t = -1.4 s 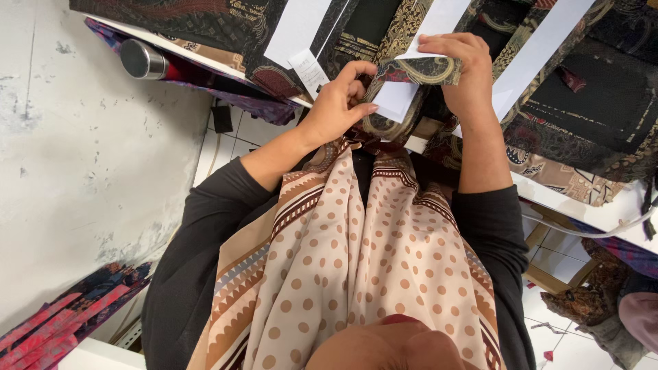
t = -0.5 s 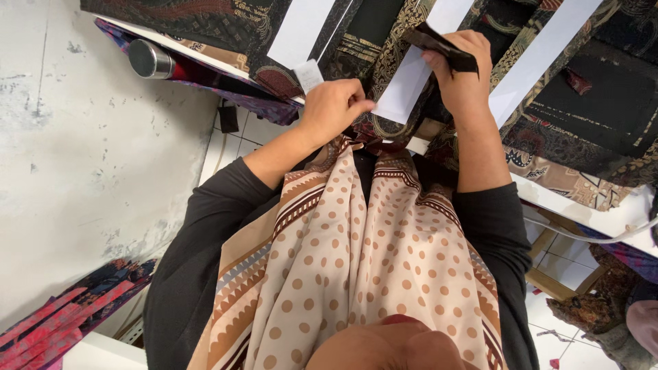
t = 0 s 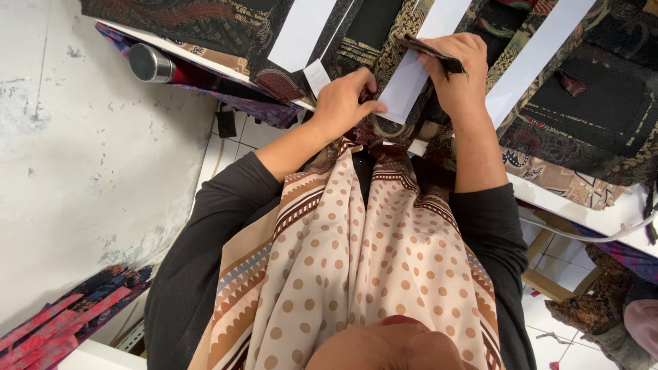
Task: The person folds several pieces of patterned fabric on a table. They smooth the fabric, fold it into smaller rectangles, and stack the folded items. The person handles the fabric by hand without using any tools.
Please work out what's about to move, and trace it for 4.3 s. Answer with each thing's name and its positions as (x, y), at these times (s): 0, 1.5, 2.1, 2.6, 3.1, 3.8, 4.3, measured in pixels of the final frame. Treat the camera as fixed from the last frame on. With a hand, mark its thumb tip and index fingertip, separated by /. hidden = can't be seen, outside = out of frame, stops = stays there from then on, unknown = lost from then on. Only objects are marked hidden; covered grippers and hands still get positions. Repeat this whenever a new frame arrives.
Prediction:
left hand: (387, 108)/(368, 89) (381, 91)/(364, 89) (388, 56)/(388, 66) (380, 97)/(362, 104) (385, 105)/(380, 81) (389, 107)/(372, 68) (384, 93)/(362, 95)
right hand: (422, 58)/(422, 48) (431, 54)/(429, 43) (427, 60)/(422, 52) (437, 52)/(436, 50) (425, 55)/(422, 47) (446, 50)/(441, 50) (441, 54)/(436, 43)

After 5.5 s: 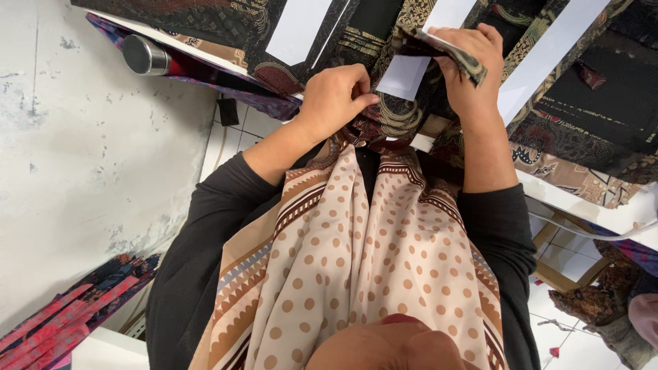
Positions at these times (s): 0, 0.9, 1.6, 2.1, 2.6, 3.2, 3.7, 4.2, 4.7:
left hand: (376, 98)/(361, 92) (395, 79)/(388, 47) (394, 70)/(387, 38) (387, 64)/(393, 10) (376, 77)/(379, 64) (380, 92)/(385, 71) (381, 83)/(387, 64) (385, 77)/(375, 51) (377, 94)/(360, 94)
right hand: (436, 48)/(433, 35) (433, 54)/(429, 43) (439, 53)/(436, 39) (432, 58)/(436, 44) (435, 66)/(431, 44) (433, 61)/(427, 43) (425, 60)/(424, 45) (443, 64)/(442, 38) (429, 53)/(437, 40)

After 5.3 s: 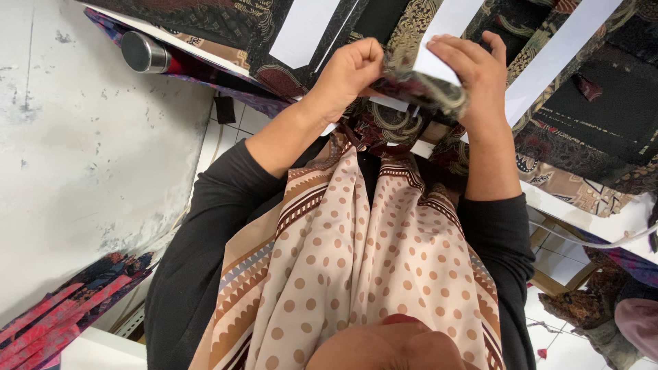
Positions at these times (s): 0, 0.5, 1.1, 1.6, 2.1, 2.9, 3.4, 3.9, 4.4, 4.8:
stack of black-gold batik strips with wide white interfacing: (451, 23) (462, 11) (477, 24) outside outside (591, 20) stops
stack of black-gold batik strips with wide white interfacing: hidden hidden outside outside outside outside outside stops
left hand: (390, 59)/(386, 67) (401, 83)/(394, 31) (412, 138)/(434, 109) (441, 131)/(447, 93) (446, 135)/(462, 101) (403, 82)/(376, 74) (395, 90)/(377, 85) (392, 72)/(382, 68) (405, 71)/(405, 38) (405, 54)/(411, 11)
right hand: (426, 73)/(432, 49) (457, 85)/(432, 48) outside outside outside (422, 103)/(414, 49) (459, 38)/(449, 27) (453, 60)/(443, 47) (449, 59)/(439, 46) (422, 97)/(436, 45)

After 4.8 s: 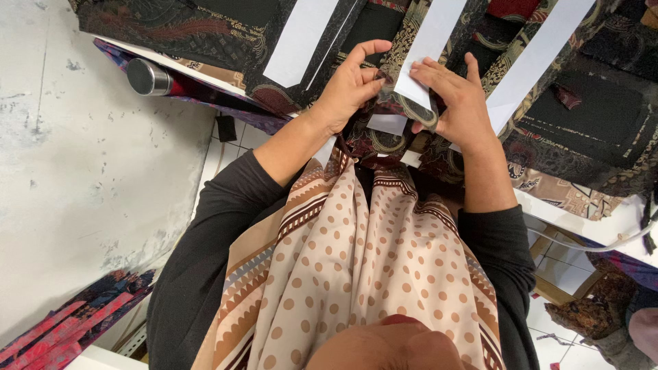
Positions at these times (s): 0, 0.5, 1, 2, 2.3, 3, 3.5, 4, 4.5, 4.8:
left hand: (386, 85)/(388, 47) (397, 86)/(396, 51) (386, 135)/(381, 111) (381, 119)/(363, 93) (378, 123)/(365, 119) (381, 93)/(371, 98) (373, 122)/(361, 120) (373, 68)/(383, 77) (377, 114)/(363, 114) (374, 97)/(365, 104)
right hand: (404, 122)/(412, 76) (419, 94)/(416, 72) (436, 77)/(430, 68) (426, 74)/(423, 66) (423, 75)/(418, 67) (423, 81)/(418, 70) (425, 90)/(417, 70) (415, 123)/(413, 67) (424, 82)/(419, 69) (419, 83)/(417, 70)

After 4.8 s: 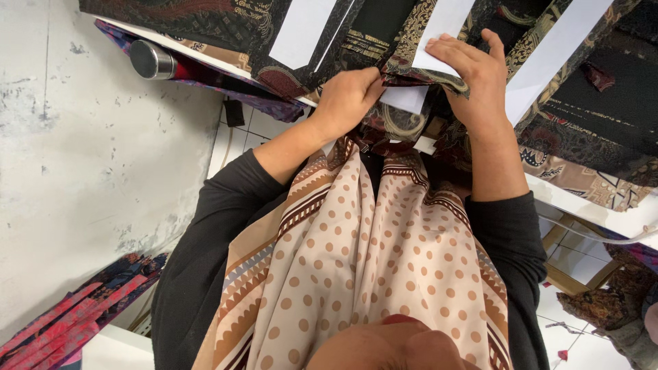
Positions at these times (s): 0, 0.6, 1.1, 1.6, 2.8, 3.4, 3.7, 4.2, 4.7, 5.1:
stack of black-gold batik strips with wide white interfacing: (446, 23) (446, 23) (446, 26) (446, 26) (447, 28) (446, 26) (439, 25) (458, 6) (543, 37) (571, 19)
left hand: (384, 82)/(374, 88) (393, 50)/(394, 61) (393, 57)/(394, 50) (388, 108)/(374, 103) (382, 118)/(368, 115) (390, 91)/(390, 75) (391, 48)/(390, 40) (407, 85)/(414, 42) (444, 136)/(452, 93) (452, 114)/(469, 84)
right hand: (433, 67)/(432, 52) (439, 71)/(432, 57) (422, 113)/(429, 56) (439, 73)/(434, 50) (438, 70)/(435, 50) (436, 71)/(430, 52) (419, 110)/(430, 54) (510, 45)/(513, 19) outside (583, 7)/outside

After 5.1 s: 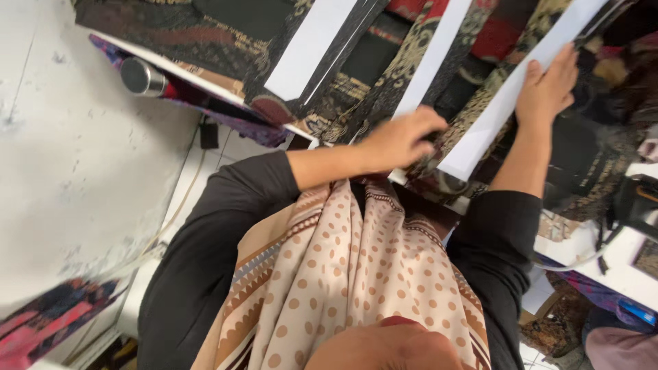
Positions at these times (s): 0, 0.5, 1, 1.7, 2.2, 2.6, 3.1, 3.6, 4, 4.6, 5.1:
stack of black-gold batik strips with wide white interfacing: (524, 77) (508, 109) stops
stack of dark batik strips with narrow white interfacing: (437, 46) (437, 46) (415, 93) (412, 92) (417, 94) (417, 93) (420, 88) stops
left hand: (429, 149)/(443, 125) (364, 148)/(358, 138) (360, 149)/(361, 128) (369, 140)/(367, 129) (357, 174)/(365, 167) (370, 160)/(367, 156) (374, 158)/(359, 153) (361, 136)/(349, 142) (366, 151)/(362, 139) (384, 135)/(374, 127) (369, 119)/(374, 121)
right hand: (534, 68)/(575, 38) (380, 155)/(405, 114) (393, 150)/(415, 118) (388, 159)/(377, 131) (401, 140)/(387, 127) (405, 164)/(387, 130) (407, 121)/(405, 121) (413, 124)/(406, 115) (408, 132)/(402, 122) (413, 140)/(396, 123) (402, 120)/(409, 126)

